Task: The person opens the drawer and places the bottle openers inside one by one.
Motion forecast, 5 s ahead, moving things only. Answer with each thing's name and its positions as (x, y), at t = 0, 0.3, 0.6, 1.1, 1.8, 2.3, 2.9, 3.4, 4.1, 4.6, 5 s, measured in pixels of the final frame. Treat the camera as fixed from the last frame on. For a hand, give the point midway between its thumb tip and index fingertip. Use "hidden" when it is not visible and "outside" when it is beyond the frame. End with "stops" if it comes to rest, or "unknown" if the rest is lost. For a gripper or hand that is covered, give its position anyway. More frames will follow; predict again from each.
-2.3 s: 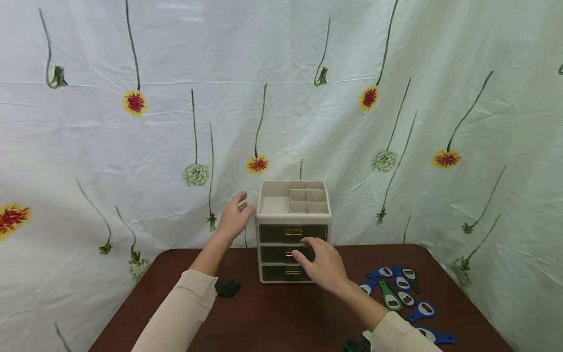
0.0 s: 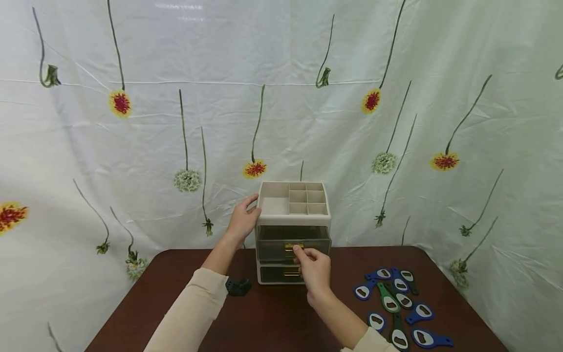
translucent gray drawer with gold handle: (294, 245) (294, 248) (293, 253) (293, 259) stops
blue bottle opener: (376, 327) (376, 327) (376, 327) (376, 327) (376, 327) (376, 327) (376, 327) (376, 327) (374, 327) (374, 324) (374, 305)
right hand: (283, 250) (282, 255) (283, 261) (282, 270) (283, 281) (317, 298) (350, 300) (356, 311) (354, 315) (352, 312) (352, 291)

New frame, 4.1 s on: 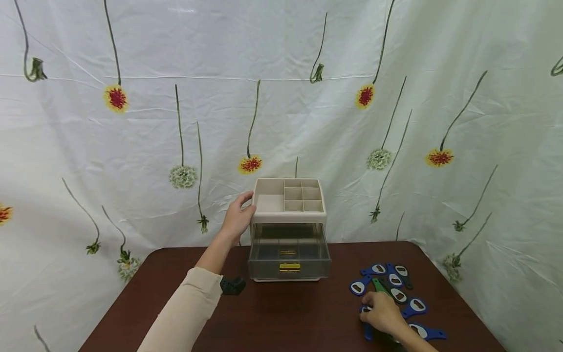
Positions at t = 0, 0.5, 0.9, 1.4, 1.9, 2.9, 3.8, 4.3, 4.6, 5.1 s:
blue bottle opener: (368, 321) (368, 318) (368, 299) (362, 271) (330, 229) (271, 241) (266, 256) stops
right hand: (349, 310) (347, 307) (347, 287) (340, 261) (310, 220) (252, 235) (269, 229) (301, 233) (318, 236) (341, 266)

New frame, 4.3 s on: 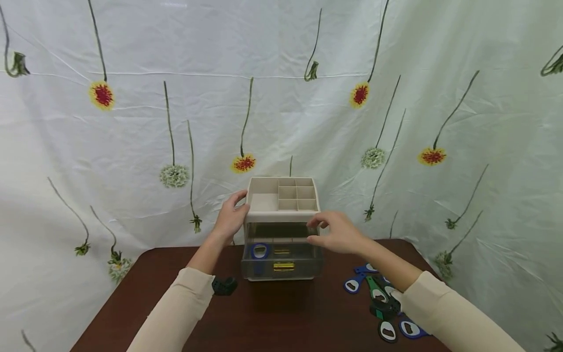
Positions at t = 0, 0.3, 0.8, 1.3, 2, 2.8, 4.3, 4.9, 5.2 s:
black bottle opener: (387, 328) (387, 328) (387, 328) (387, 328) (387, 325) (380, 323) (347, 247) (300, 236) (283, 241)
right hand: (296, 234) (312, 236) (336, 266) (349, 298) (369, 331) (359, 332) (323, 255) (279, 242) (264, 247)

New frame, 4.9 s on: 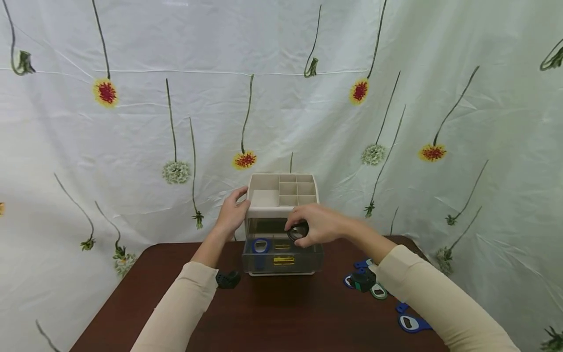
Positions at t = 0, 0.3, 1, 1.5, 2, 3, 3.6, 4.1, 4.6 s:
black bottle opener: (300, 231) (283, 236) stops
right hand: (279, 237) (265, 242) (263, 235) (285, 229) (310, 225) (332, 257) (333, 273) (335, 283) (333, 275)

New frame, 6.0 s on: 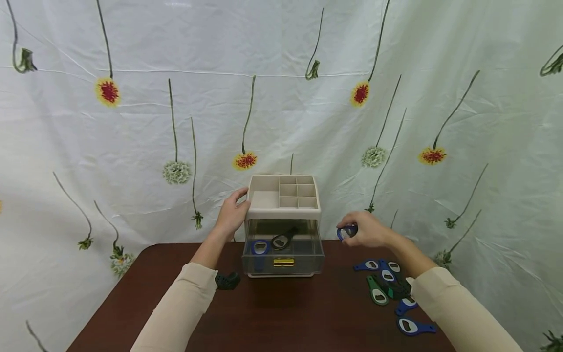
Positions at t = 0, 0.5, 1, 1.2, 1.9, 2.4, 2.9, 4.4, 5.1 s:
blue bottle opener: (347, 232) (318, 224) (284, 227) (281, 234) (280, 260) stops
right hand: (328, 235) (298, 227) (266, 231) (263, 234) (259, 228) (282, 224) (314, 226) (362, 278) (359, 290)

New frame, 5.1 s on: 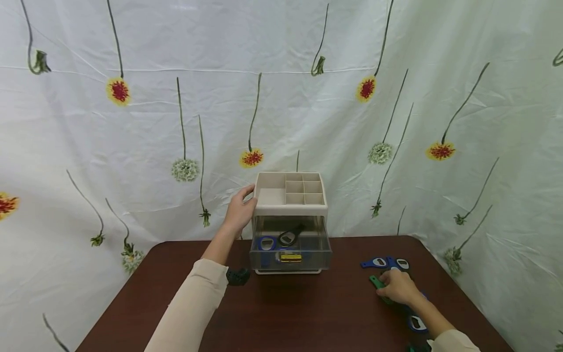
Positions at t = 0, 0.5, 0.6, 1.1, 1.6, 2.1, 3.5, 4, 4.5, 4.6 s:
green bottle opener: (381, 287) (381, 281) (380, 276) (365, 249) (341, 223) (309, 223) (301, 243) stops
right hand: (366, 287) (366, 278) (365, 275) (349, 249) (326, 224) (297, 224) (292, 229) (288, 254) (277, 271) (276, 267)

